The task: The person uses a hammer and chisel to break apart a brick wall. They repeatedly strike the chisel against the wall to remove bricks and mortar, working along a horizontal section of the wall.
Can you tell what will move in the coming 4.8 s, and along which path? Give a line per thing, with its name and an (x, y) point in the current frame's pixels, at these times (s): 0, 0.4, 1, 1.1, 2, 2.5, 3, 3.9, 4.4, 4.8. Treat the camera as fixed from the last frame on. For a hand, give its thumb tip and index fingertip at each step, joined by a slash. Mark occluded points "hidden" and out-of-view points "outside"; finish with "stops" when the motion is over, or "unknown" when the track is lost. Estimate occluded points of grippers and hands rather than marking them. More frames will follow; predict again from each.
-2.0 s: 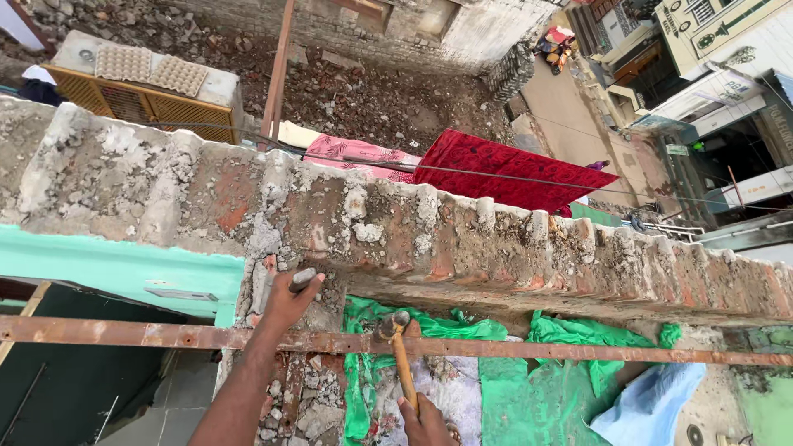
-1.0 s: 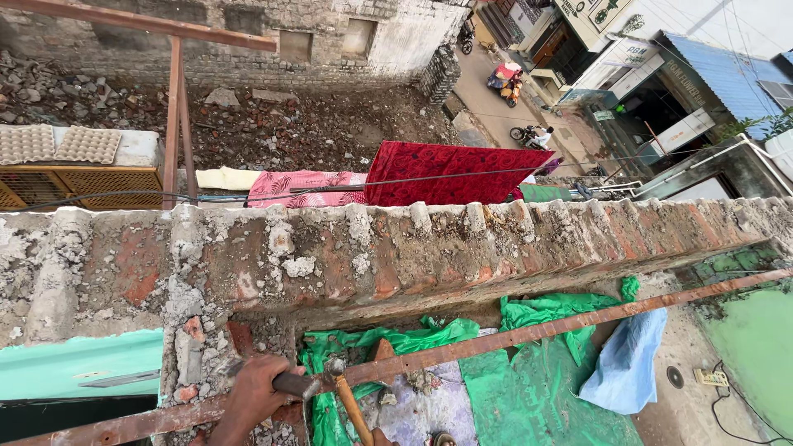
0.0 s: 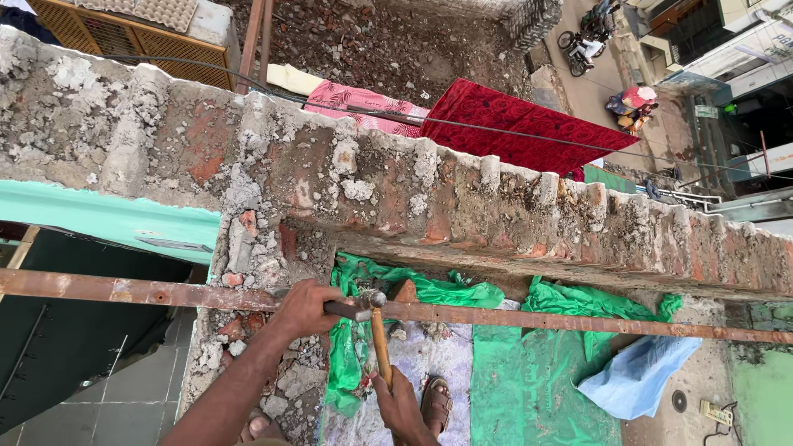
ball-peen hammer with wooden handle: (380, 343) (385, 349) (391, 344) (391, 342) (430, 263) (385, 297) (372, 304) (640, 277) (442, 352) (430, 370)
dark steel chisel: (322, 305) (282, 278) (293, 232) (295, 236) (299, 236) (321, 259) (305, 268) (305, 267) (266, 227) (143, 225)
left hand: (344, 313)/(336, 308) (306, 271)/(298, 275) (318, 231)/(309, 244) (316, 236)/(307, 251) (319, 240)/(315, 248) (330, 260)/(325, 263) (326, 265)/(320, 272) (328, 265)/(317, 272) (283, 220)/(278, 232) (133, 188)/(144, 208)
right hand: (374, 373)/(382, 382) (377, 375)/(385, 385) (382, 373)/(388, 385) (385, 372)/(391, 385) (447, 309)/(453, 327) (396, 332)/(407, 346) (403, 320)/(399, 351) (609, 251)/(601, 286) (447, 370)/(447, 402) (438, 395)/(440, 427)

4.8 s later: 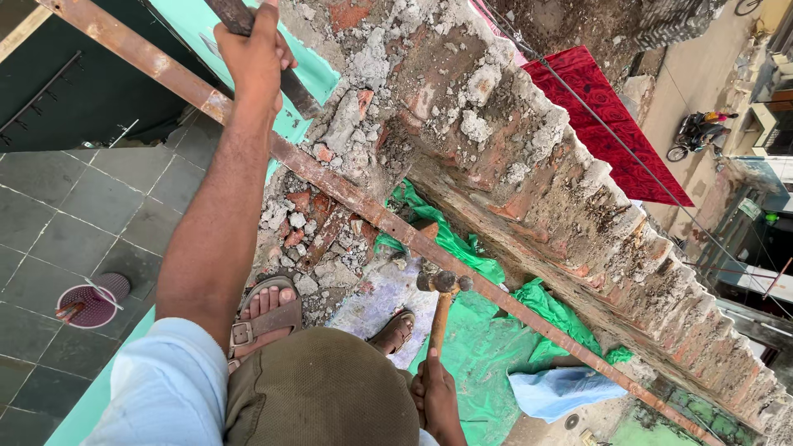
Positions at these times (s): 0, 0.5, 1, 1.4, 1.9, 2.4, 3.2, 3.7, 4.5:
ball-peen hammer with wooden handle: (439, 328) (462, 293) (447, 151) outside (459, 204) (433, 313) (434, 325) stops
dark steel chisel: (264, 52) (265, 49) (278, 61) (274, 61) (302, 122) (371, 161) (314, 130) (295, 81) (350, 104)
oblong grey mortar chunk with brick tip: (346, 120) (346, 120) (346, 120) (346, 120) (381, 154) hidden hidden hidden hidden
left hand: (274, 3)/(273, 34) (260, 3)/(270, 37) (286, 18)/(291, 50) (280, 15)/(287, 43) (301, 82)/(308, 110) (399, 155)/(387, 169) (346, 123)/(334, 136) (335, 74)/(325, 100) (379, 101)/(363, 96)
right hand: (436, 352)/(424, 377) (455, 314)/(450, 338) (436, 204)/(440, 209) (256, 20)/outside (443, 262)/(451, 259) (413, 348)/(431, 338) (411, 355)/(422, 356) (411, 354)/(421, 355) (408, 350)/(415, 350)

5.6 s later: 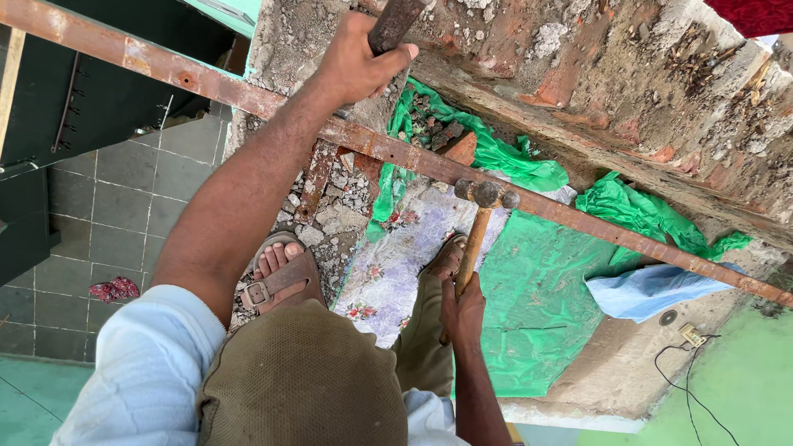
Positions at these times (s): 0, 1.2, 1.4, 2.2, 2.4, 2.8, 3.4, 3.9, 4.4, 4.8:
ball-peen hammer with wooden handle: (473, 245) (473, 245) (472, 245) (491, 240) (493, 227) (483, 203) (559, 297) (575, 294) (560, 300) (621, 288)
dark steel chisel: (385, 35) (354, 154) (358, 170) (326, 140) (359, 159) (348, 140) (352, 130) stops
left hand: (411, 55)/(390, 73) (400, 157)/(384, 159) (403, 172)/(386, 171) (356, 141)/(339, 146) (381, 164)/(369, 162) (380, 154)/(363, 152) (387, 137)/(362, 141) (377, 135)/(359, 139) (374, 129)/(355, 133) (370, 137)/(352, 138)
right hand: (447, 276)/(456, 281) (450, 274)/(458, 267) (448, 272)/(456, 266) (466, 256)/(472, 254) (475, 237)/(477, 242) (451, 227)/(458, 222) (557, 303)/(547, 265) (562, 285)/(540, 268) (547, 287)/(538, 267) (554, 286)/(535, 275)

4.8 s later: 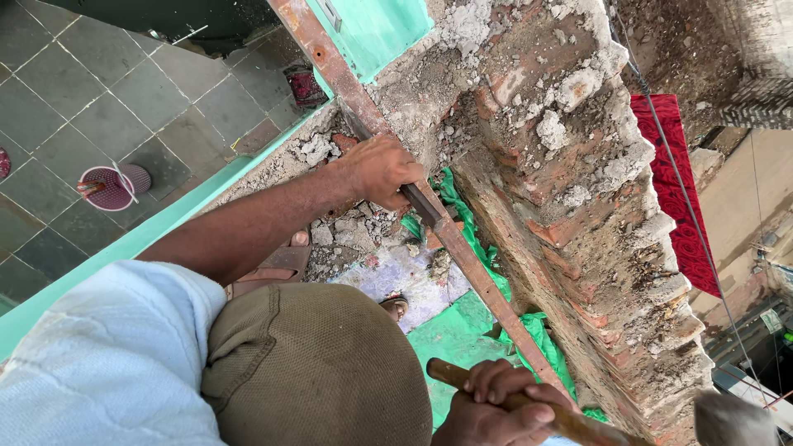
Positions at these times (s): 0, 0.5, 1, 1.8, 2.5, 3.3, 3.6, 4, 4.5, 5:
ball-peen hammer with wooden handle: (576, 424) (542, 378) (561, 406) (516, 356) (485, 375) (525, 438) (479, 327) (427, 302) (432, 307) (521, 375)
dark steel chisel: (398, 175) (391, 175) (410, 209) (398, 195) (399, 180) (391, 180) (387, 181) stops
left hand: (411, 191)/(399, 184) (411, 196)/(402, 192) (422, 217)/(412, 215) (411, 204)/(406, 202) (417, 192)/(407, 191) (408, 198)/(404, 189) (404, 199)/(397, 188) (402, 197)/(398, 191) (401, 194)/(397, 188) (392, 207)/(400, 195)
right hand: (524, 397)/(508, 380) (486, 370)/(474, 367) (511, 394)/(498, 378) (484, 384)/(471, 370) (496, 408)/(479, 381) outside/(512, 417) (453, 347)/(431, 346) (472, 384)/(452, 363) (422, 326)/(403, 328) (497, 380)/(469, 374)

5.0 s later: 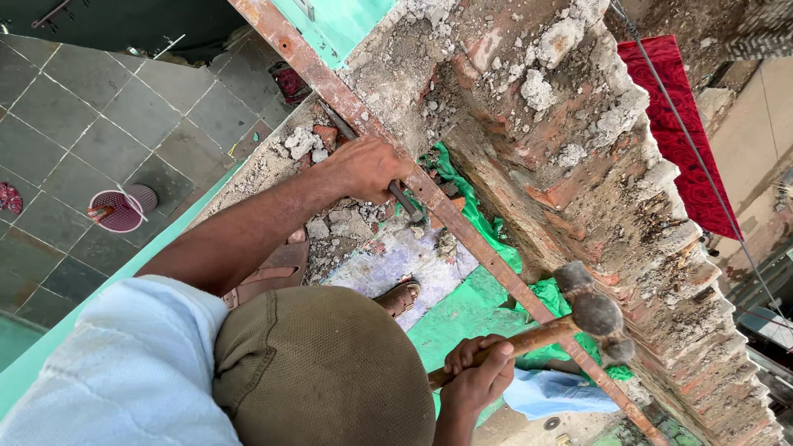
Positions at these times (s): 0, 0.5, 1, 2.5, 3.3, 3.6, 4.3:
ball-peen hammer with wooden handle: (533, 338) (456, 321) (468, 323) (453, 327) (473, 314) (491, 312) (471, 304)
dark steel chisel: (375, 170) (367, 170) (363, 172) (378, 187) (385, 194) (382, 192) (391, 175)
left hand: (387, 190)/(393, 177) (370, 187)/(370, 185) (370, 189)/(368, 185) (404, 193)/(380, 196) (418, 203)/(402, 201) (416, 204)/(399, 194) (416, 187)/(407, 183)
right hand: (509, 346)/(482, 344) (469, 313)/(455, 316) (478, 313)/(463, 316) (452, 335)/(435, 337) (466, 337)/(446, 337) (489, 337)/(464, 333) (447, 332)/(456, 345)

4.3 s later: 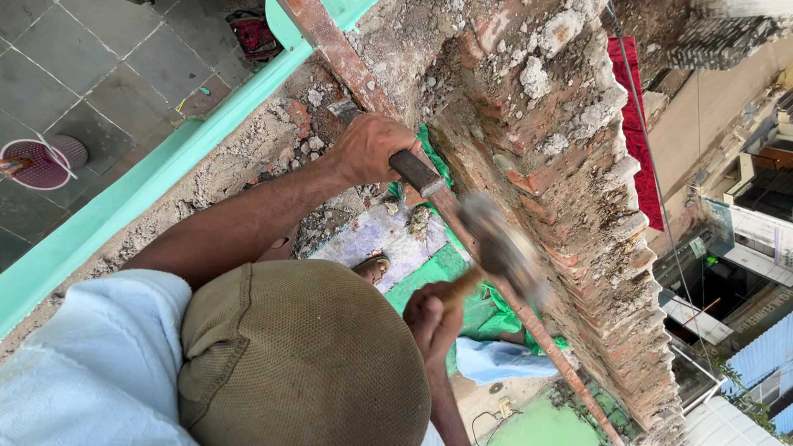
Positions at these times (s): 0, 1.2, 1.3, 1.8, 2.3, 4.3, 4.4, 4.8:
ball-peen hammer with wooden handle: (468, 280) (643, 347) (559, 349) (557, 359) (524, 347) (497, 273) (482, 278) (455, 276)
dark steel chisel: (388, 150) (390, 128) (391, 132) (391, 133) (390, 134) hidden hidden (382, 168)
left hand: (412, 165)/(404, 159) (417, 132)/(398, 137) stops
right hand: (447, 305)/(450, 318) (587, 342)/(550, 332) (595, 382)/(562, 349) (596, 404)/(553, 361) (529, 341)/(531, 342) (486, 286)/(455, 290) (476, 289)/(445, 293) (447, 296)/(418, 301)

